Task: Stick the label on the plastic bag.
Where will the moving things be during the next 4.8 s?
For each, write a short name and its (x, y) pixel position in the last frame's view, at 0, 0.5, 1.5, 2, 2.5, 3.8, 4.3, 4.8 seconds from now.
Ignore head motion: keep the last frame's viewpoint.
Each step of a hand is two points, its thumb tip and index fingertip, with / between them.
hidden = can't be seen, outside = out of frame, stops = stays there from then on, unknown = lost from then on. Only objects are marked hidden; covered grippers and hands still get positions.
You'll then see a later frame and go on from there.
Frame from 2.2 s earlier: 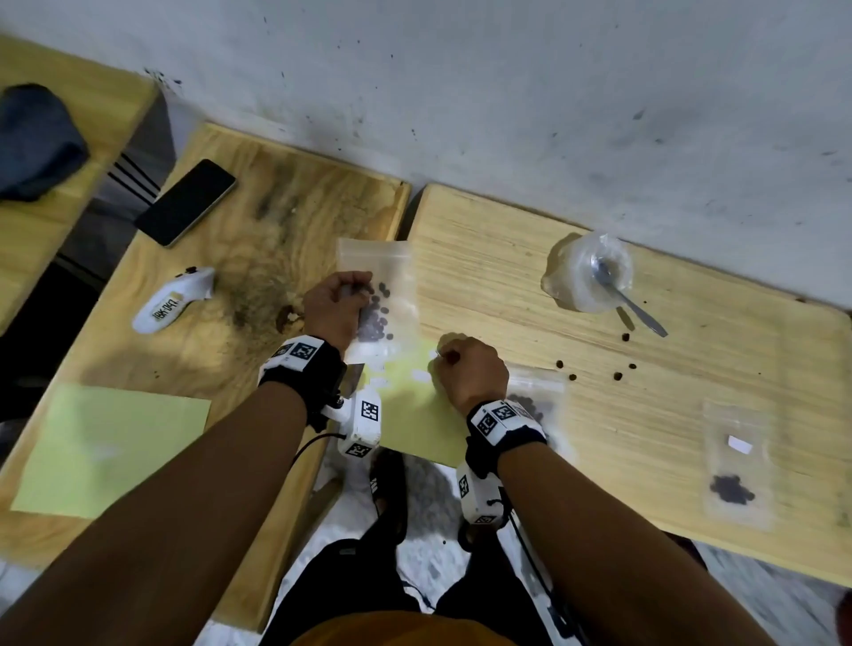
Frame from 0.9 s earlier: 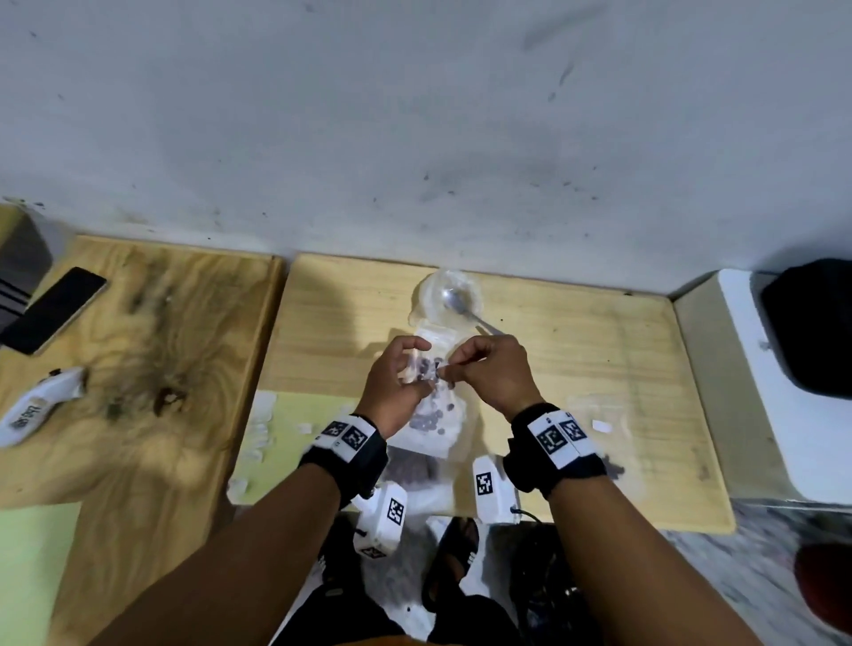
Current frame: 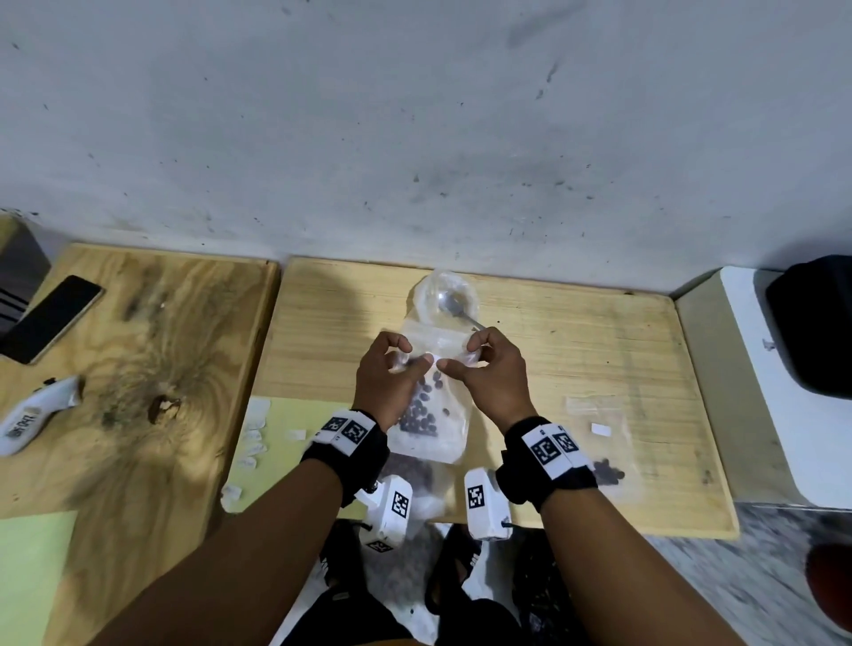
clear zip bag of beans: (431, 393) (425, 390) (592, 446) (598, 442) (602, 452) stops
clear zip bag of beans: (418, 477) (418, 477) (418, 477) (418, 477) (410, 465) (277, 357) (271, 355) (344, 372)
small white label: (434, 362) (430, 360) (597, 420) (602, 427) stops
small white label: (341, 413) (341, 413) (341, 413) (341, 413) (341, 413) hidden (340, 407) (357, 355)
left hand: (430, 355)/(409, 353) (423, 364)/(405, 353) (594, 460)/(588, 437) (563, 438)/(563, 425) (392, 444)/(385, 430) (275, 362)/(271, 346) (270, 360)/(266, 344) (342, 366)/(336, 351)
right hand: (439, 363)/(469, 354) (437, 367)/(462, 354) (627, 470)/(630, 445) (596, 460)/(593, 447) (433, 477)/(448, 443) (349, 415)/(348, 401) (334, 408)/(341, 412) (363, 356)/(367, 360)

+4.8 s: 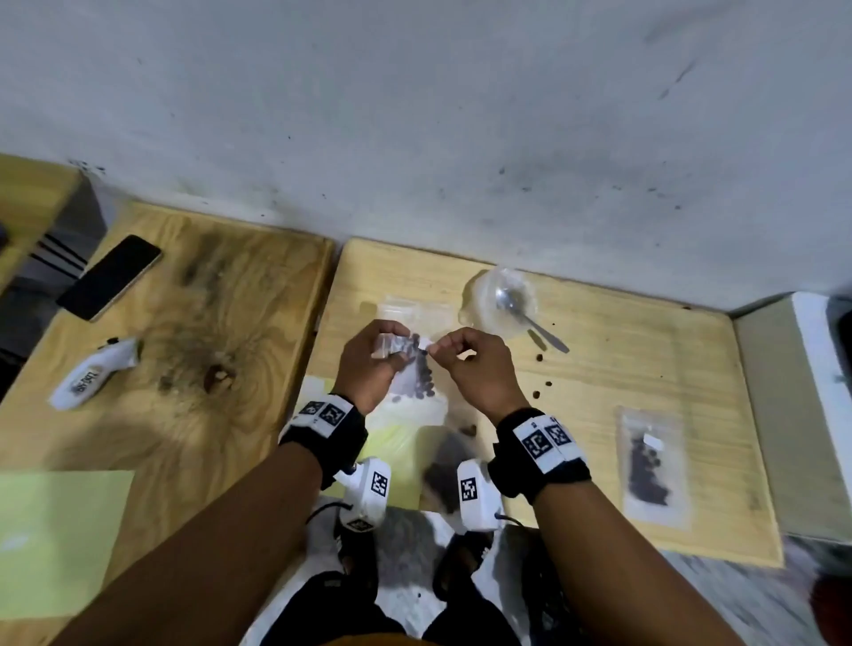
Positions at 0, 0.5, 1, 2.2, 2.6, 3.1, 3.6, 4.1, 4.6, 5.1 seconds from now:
clear zip bag of beans: (414, 362) (474, 386) (484, 391) (622, 422) (651, 467) stops
clear zip bag of beans: (449, 459) (449, 459) (449, 459) (449, 459) (449, 459) (453, 459) (457, 458) (461, 462) (473, 430) (454, 406)
small white label: (427, 346) (477, 351) (491, 358) (630, 396) (658, 442) stops
left hand: (410, 355)/(407, 340) (476, 353)/(472, 346) (483, 357)/(484, 345) (604, 431)/(613, 419) (650, 482)/(640, 459) (534, 415)/(541, 406) (441, 452)/(440, 440) (438, 455)/(437, 439) (442, 437)/(444, 424) (435, 409)/(446, 394)
right hand: (434, 348)/(439, 352) (486, 348)/(519, 341) (499, 364)/(529, 353) (659, 443)/(656, 426) (673, 489)/(679, 475) (556, 467)/(562, 450) (468, 478)/(493, 452) (492, 473)/(496, 457) (514, 452)/(519, 451) (476, 434)/(479, 408)

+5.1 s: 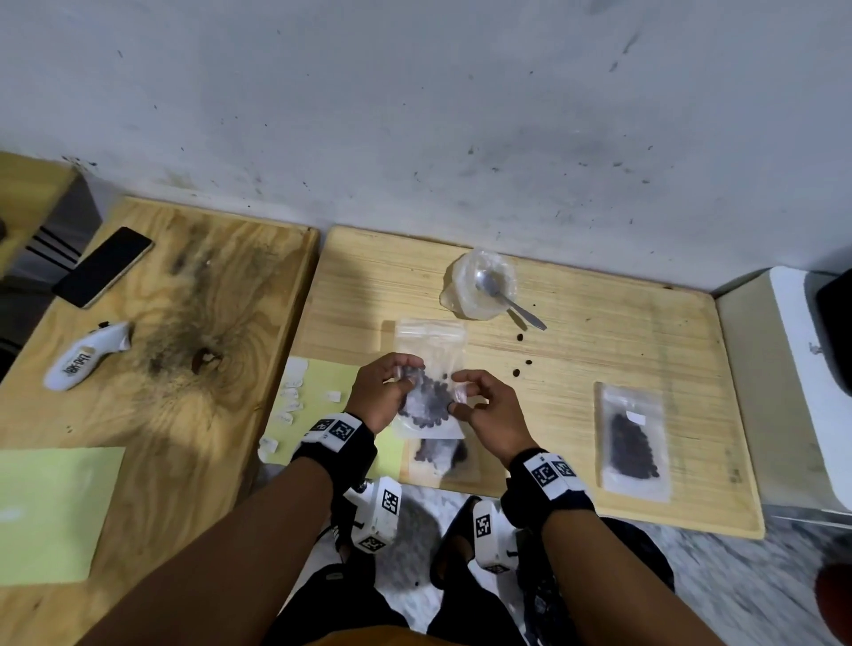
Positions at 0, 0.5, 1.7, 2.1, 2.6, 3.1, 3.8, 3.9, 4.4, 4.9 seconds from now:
clear zip bag of beans: (429, 380) (330, 340) (303, 346) (371, 356) (427, 359) (449, 360) (586, 415) (608, 425) (636, 436) (638, 446)
clear zip bag of beans: (441, 453) (441, 453) (441, 453) (441, 453) (441, 453) (441, 453) (441, 453) (441, 453) (441, 453) (437, 428)
small white label: hidden hidden (357, 372) (377, 329) (431, 332) (455, 337) (594, 394) (620, 407) (630, 417) (640, 426)
left hand: (410, 383)/(421, 368) (320, 359)/(321, 330) (288, 343)/(288, 333) (355, 351)/(361, 328) (420, 331)/(414, 329) (442, 343)/(439, 329) (573, 423)/(580, 406) (597, 439)/(602, 417) (602, 422)/(599, 406) (432, 428)/(425, 417)
right hand: (450, 407)/(453, 381) (404, 392)/(393, 381) (363, 380)/(362, 374) (378, 332)/(383, 318) (439, 331)/(471, 323) (469, 350)/(490, 343) (621, 434)/(618, 419) (642, 449)/(642, 434) (633, 445)/(636, 432) (459, 453)/(467, 422)

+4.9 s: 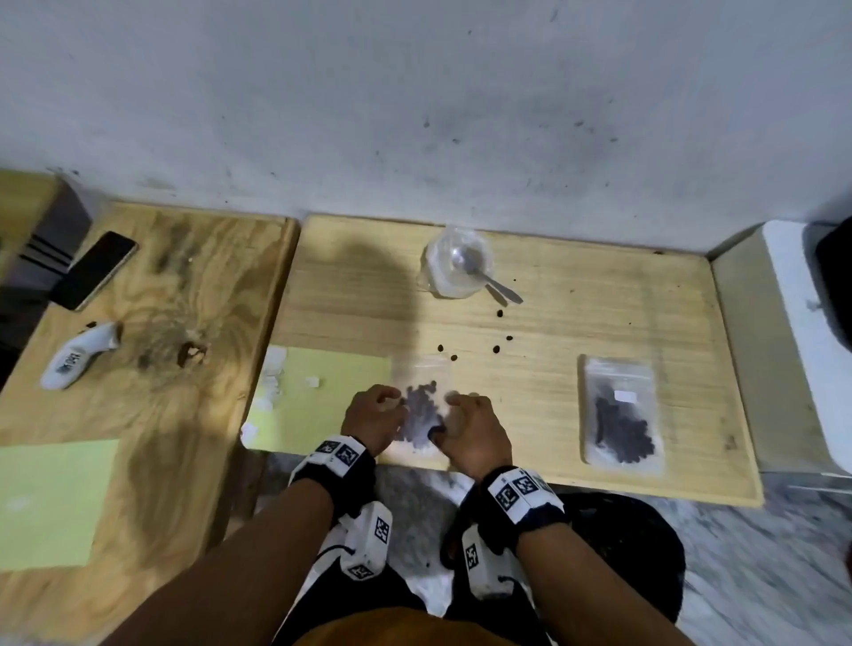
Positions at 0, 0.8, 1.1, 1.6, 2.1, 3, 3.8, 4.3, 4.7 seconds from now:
clear zip bag of beans: (419, 409) (311, 362) (238, 339) (237, 345) (334, 327) (433, 303) (410, 292) (476, 333) (607, 398)
small white label: (311, 382) (311, 382) (311, 382) (299, 382) (354, 303) (434, 271) (405, 261) (477, 304) (610, 370)
left hand: (405, 407)/(400, 397) (304, 365)/(305, 345) (228, 343)/(226, 320) (227, 349)/(224, 324) (322, 321)/(324, 301) (421, 270)/(429, 254) (396, 290)/(396, 245) (455, 340)/(459, 325) (582, 406)/(587, 385)
right hand: (434, 431)/(444, 400) (365, 378)/(362, 361) (310, 390)/(324, 365) (299, 385)/(303, 384) (355, 311)/(360, 306) (441, 266)/(471, 260) (428, 311)/(436, 290) (496, 350)/(500, 333) (623, 410)/(633, 395)

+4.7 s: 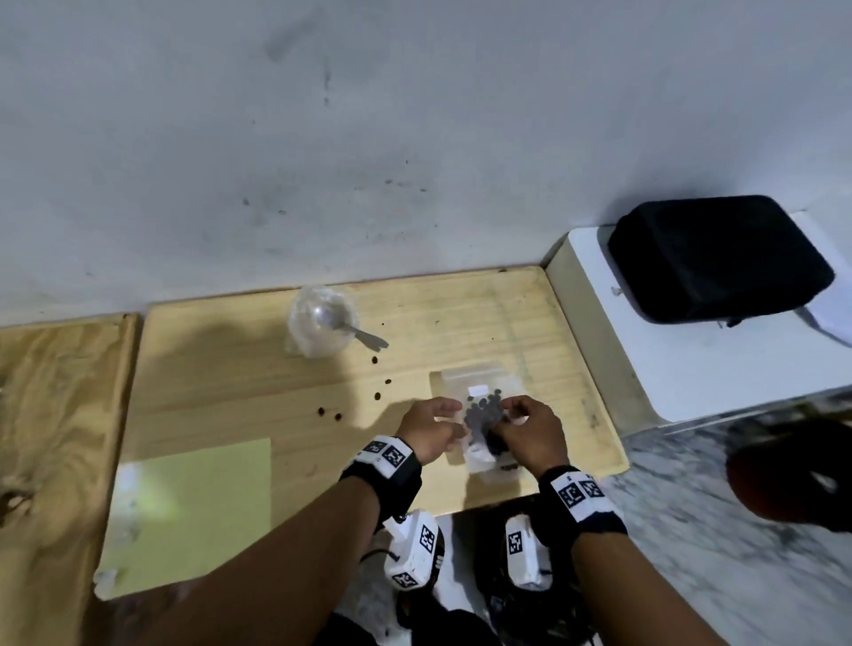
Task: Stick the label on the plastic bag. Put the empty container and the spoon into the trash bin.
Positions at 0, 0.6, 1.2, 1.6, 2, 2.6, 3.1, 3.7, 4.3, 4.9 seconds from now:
clear zip bag of beans: (483, 416) (491, 427) (522, 419) stops
small white label: (478, 390) hidden hidden hidden hidden hidden hidden hidden (500, 405) (500, 405)
translucent plastic container: (322, 321) (322, 321) (322, 321) (323, 318) (317, 314) (287, 326) (284, 322) (293, 325) (293, 341) (289, 343)
metal spoon: (353, 330) (353, 330) (353, 330) (350, 320) (402, 313) (410, 330) stops
left hand: (460, 432)/(462, 410) (453, 412)/(454, 401) (303, 338)/(304, 320) (318, 342)/(313, 321) (314, 341)/(303, 319) (288, 357)/(274, 333) (282, 352)/(270, 329) (293, 357)/(281, 333) (292, 376)/(280, 349) (289, 379)/(276, 352)
right hand: (494, 425)/(500, 408) (499, 409)/(500, 390) (365, 331)/(384, 326) (370, 328)/(365, 338) (420, 333)/(414, 339) (410, 353)/(411, 348) (370, 355)/(371, 353) (403, 355)/(390, 362) (387, 386)/(390, 388) (383, 387)/(384, 392)

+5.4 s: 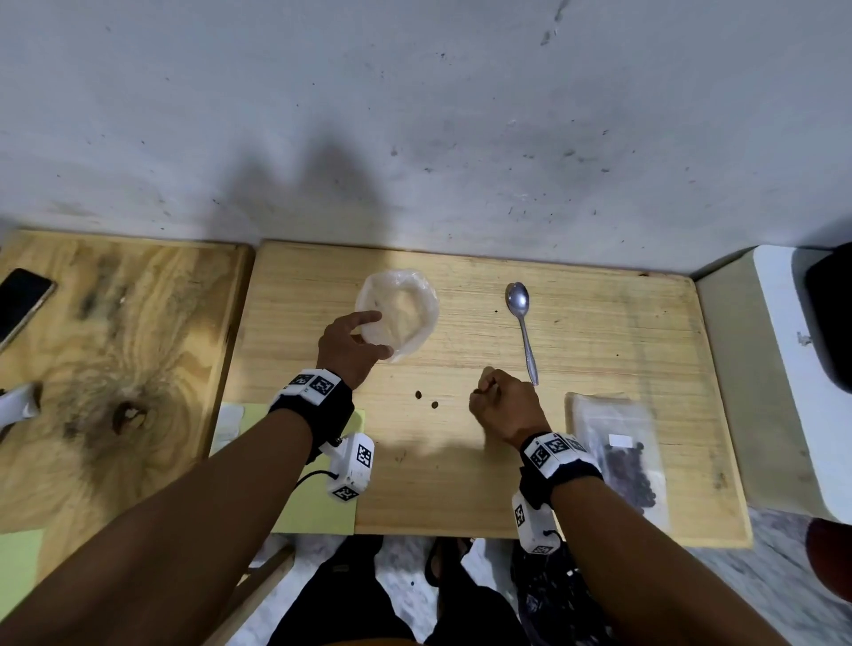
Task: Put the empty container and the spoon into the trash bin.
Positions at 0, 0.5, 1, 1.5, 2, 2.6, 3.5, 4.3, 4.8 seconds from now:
translucent plastic container: (397, 312) (387, 322) (378, 325) (371, 321) (370, 328) (367, 323) (599, 425) outside (678, 593)
left hand: (393, 354)/(384, 319) (384, 364)/(373, 329) (373, 367)/(363, 334) (368, 363)/(358, 329) (368, 369)/(357, 335) (362, 364)/(353, 329) (566, 459)/(581, 416) outside/(706, 634) (660, 607)/(663, 585)
right hand: (478, 395)/(484, 396) (503, 404)/(505, 408) (431, 411)/(440, 402) (453, 392)/(454, 411) (422, 391)/(422, 395) (440, 382)/(439, 392) (620, 486)/(641, 527) outside (682, 642)/(684, 637)

